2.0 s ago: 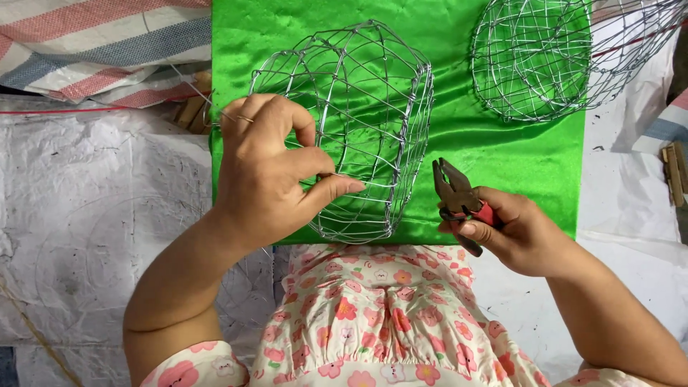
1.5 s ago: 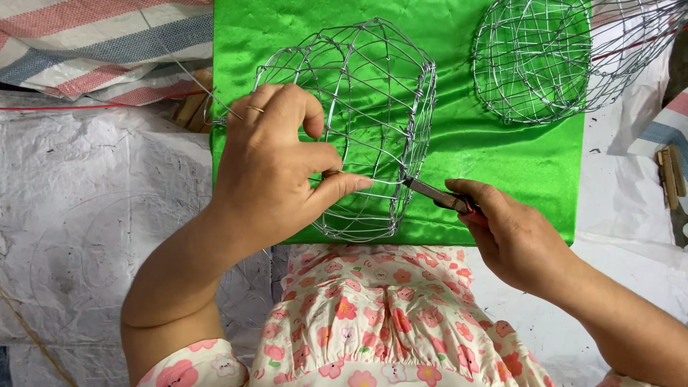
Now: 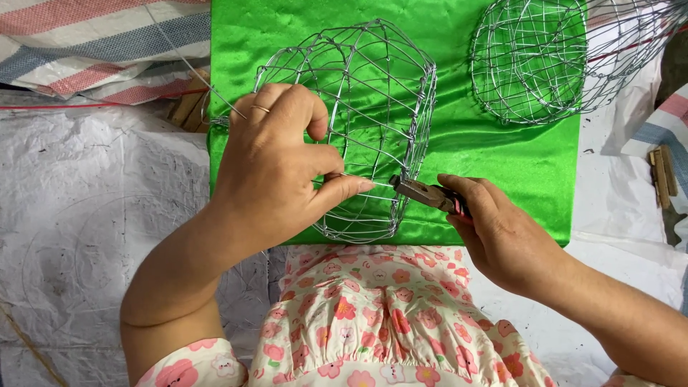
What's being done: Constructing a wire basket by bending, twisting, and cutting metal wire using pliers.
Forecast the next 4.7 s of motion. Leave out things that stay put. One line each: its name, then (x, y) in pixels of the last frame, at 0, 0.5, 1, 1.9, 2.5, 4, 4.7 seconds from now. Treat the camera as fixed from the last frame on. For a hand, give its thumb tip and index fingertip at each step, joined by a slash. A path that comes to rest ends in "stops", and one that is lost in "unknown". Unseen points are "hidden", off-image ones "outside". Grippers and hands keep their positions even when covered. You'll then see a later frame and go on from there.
large wire basket with a loose strand: (350, 129) (351, 130) (353, 132) (356, 133) (356, 135) (341, 128) (324, 130)
pliers with red and black handles: (443, 200) (448, 198) (451, 195) (454, 198) (454, 200) (453, 203) (420, 211)
left hand: (366, 183)/(334, 182) (364, 182)/(334, 183) (367, 185)/(337, 183) (372, 186)/(342, 183) (373, 185)/(345, 184) (352, 170)/(331, 157) (281, 157)/(243, 158)
right hand: (453, 220)/(443, 179) (456, 213)/(448, 183) (462, 211)/(460, 179) (454, 221)/(462, 199) (458, 226)/(459, 208) (444, 230)/(416, 210) (403, 238)/(377, 206)

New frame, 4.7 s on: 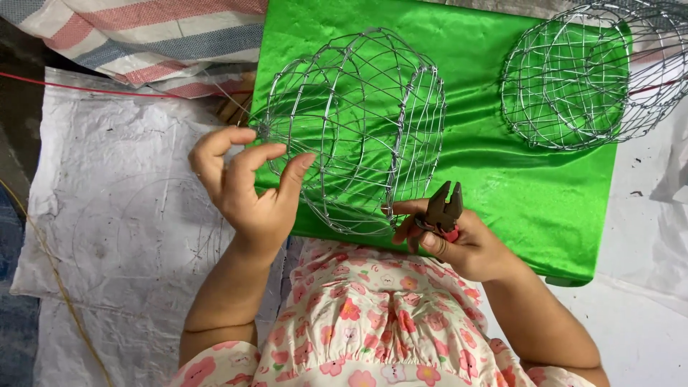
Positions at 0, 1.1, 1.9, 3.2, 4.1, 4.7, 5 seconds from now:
large wire basket with a loose strand: (355, 129) (337, 137) (385, 106) (440, 127) (422, 120) stops
pliers with red and black handles: (441, 217) (434, 221) (427, 231) (472, 277) (446, 269) stops
left hand: (312, 151)/(278, 148) (298, 126)/(302, 141) (443, 109)/(436, 128) (509, 180)/(523, 186) (480, 167)/(486, 171) (471, 174)/(485, 183) (475, 174)/(489, 183)
right hand: (421, 242)/(399, 208) (411, 237)/(395, 206) (413, 250)/(413, 213) (437, 278)/(442, 271) (429, 276)/(434, 266) (420, 275)/(429, 262) (416, 276)/(429, 266)

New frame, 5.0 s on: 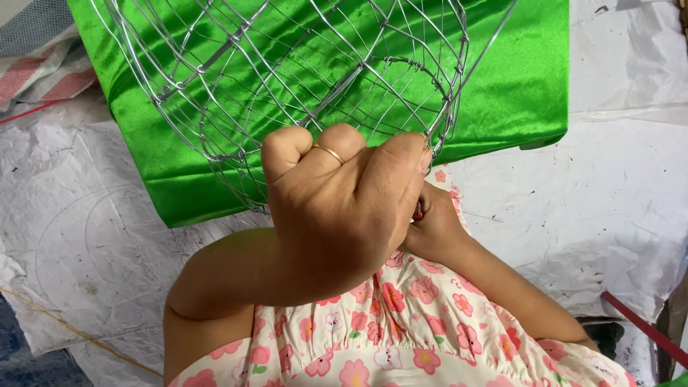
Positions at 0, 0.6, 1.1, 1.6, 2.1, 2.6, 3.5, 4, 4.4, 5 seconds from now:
large wire basket with a loose strand: (301, 81) (308, 79) (284, 83) (254, 86) (198, 54) (160, 53) (299, 82) (289, 65) outside (143, 16)
pliers with red and black handles: (417, 212) (424, 216) (447, 186) (389, 204) (447, 168) (447, 151) (442, 111) (453, 106) (448, 177) (382, 168)
left hand: (398, 132)/(419, 142) (406, 156)/(433, 151) (335, 135)/(307, 57) (289, 109)/(222, 13) (101, 34)/outside outside (2, 49)/outside outside outside (117, 203)/(154, 210)
right hand: (388, 224)/(398, 211) (399, 228)/(407, 214) (434, 207)/(424, 178) (373, 245)/(337, 187) (420, 192)/(402, 136) (427, 170)/(419, 120) (433, 111)/(423, 112) (443, 106)/(434, 87) (434, 197)/(409, 171) (388, 211)/(357, 171)

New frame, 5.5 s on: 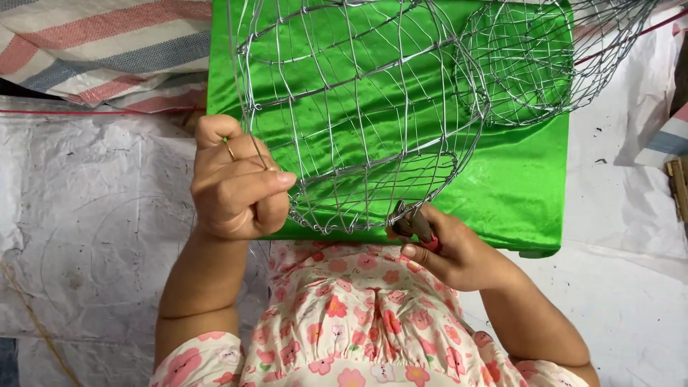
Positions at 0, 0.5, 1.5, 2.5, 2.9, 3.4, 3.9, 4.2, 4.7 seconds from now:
large wire basket with a loose strand: (357, 113) (362, 119) (326, 98) (309, 93) (312, 95) (357, 88) (365, 90) (369, 85) (376, 82)
pliers with red and black handles: (415, 226) (408, 233) (418, 236) (467, 181) (447, 186) hidden hidden hidden hidden
left hand: (278, 173)/(297, 178) (279, 173)/(294, 180) (267, 218)/(283, 235) (297, 98)/(309, 63) (331, 77)/(348, 32) (419, 93)/(422, 87) (440, 102)/(455, 89) (461, 116)/(464, 98) (419, 176)/(398, 111)
right hand: (396, 255)/(405, 242) (379, 250)/(383, 232) (411, 263)/(388, 233) (461, 196)/(471, 173) (440, 198)/(454, 173) (419, 167)/(420, 138) (435, 166)/(428, 141) (432, 170)/(425, 145) (417, 183)/(413, 154)

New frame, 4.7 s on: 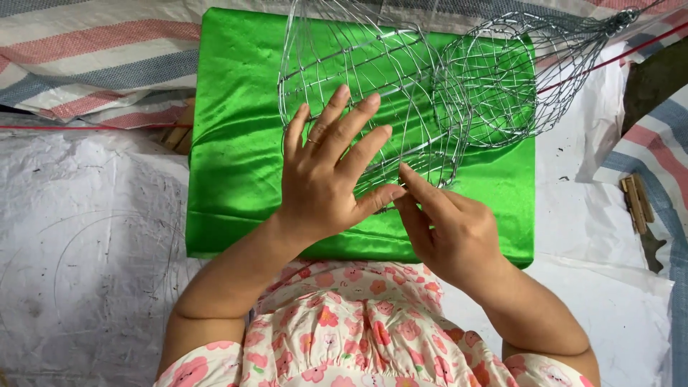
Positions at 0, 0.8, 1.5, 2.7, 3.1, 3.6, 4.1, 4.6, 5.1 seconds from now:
large wire basket with a loose strand: (371, 102) (391, 132) (394, 136) (398, 142) (396, 144) (402, 135) (416, 132) (410, 136) (408, 138)
left hand: (409, 187)/(390, 128) (380, 212)/(382, 171) (366, 164)/(385, 111) (404, 184)/(404, 144) (397, 185)/(398, 154) (402, 182)/(403, 151) (406, 152)/(406, 116) (417, 165)/(413, 142) (416, 186)/(415, 169)
right hand: (407, 194)/(404, 167) (422, 191)/(434, 140) (427, 197)/(437, 149) (424, 198)/(476, 139) (424, 195)/(452, 131) (426, 190)/(467, 120) (486, 185)/(484, 150) (438, 175)/(451, 134) (411, 194)/(498, 97)

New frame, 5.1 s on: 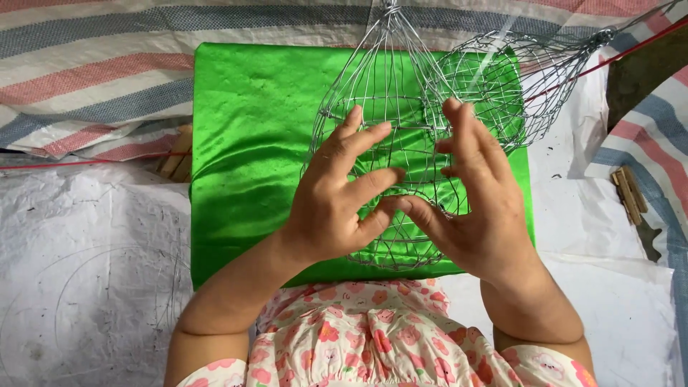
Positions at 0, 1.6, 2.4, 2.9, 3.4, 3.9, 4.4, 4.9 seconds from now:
large wire basket with a loose strand: (387, 151) (404, 143) (396, 139) (397, 137) (398, 135) (399, 136) (402, 134) (408, 131)
left hand: (399, 195)/(396, 179) (413, 210)/(408, 183) (405, 225)/(389, 221) (415, 223)/(384, 223) (423, 251)/(389, 213) (424, 252)/(392, 201) (426, 238)/(395, 202) (429, 223)/(398, 212)
right hand: (394, 203)/(463, 107) (535, 57)/(520, 40) (516, 52)/(511, 73) unknown

